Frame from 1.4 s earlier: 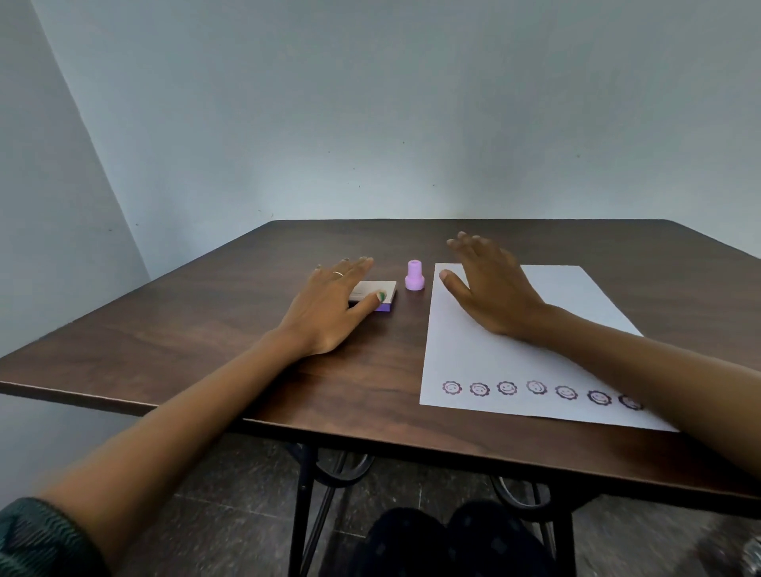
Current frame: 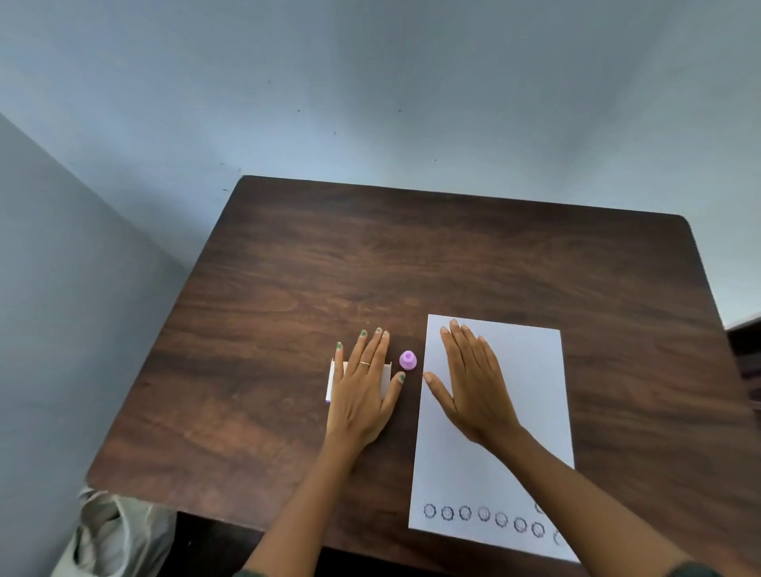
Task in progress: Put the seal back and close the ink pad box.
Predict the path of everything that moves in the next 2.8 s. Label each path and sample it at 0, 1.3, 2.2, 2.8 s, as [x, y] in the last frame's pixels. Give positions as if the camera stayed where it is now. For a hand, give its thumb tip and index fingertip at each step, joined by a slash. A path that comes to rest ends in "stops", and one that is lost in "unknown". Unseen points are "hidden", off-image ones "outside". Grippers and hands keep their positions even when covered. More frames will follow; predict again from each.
small pink-purple seal stamp: [408, 360] [408, 360] [420, 368] [422, 371]
left hand: [399, 369]/[386, 330] [373, 394]/[365, 355] [378, 393]/[368, 355] [383, 395]/[374, 352]
right hand: [425, 370]/[443, 333] [425, 394]/[448, 340] [417, 359]/[416, 357] [417, 367]/[414, 358]

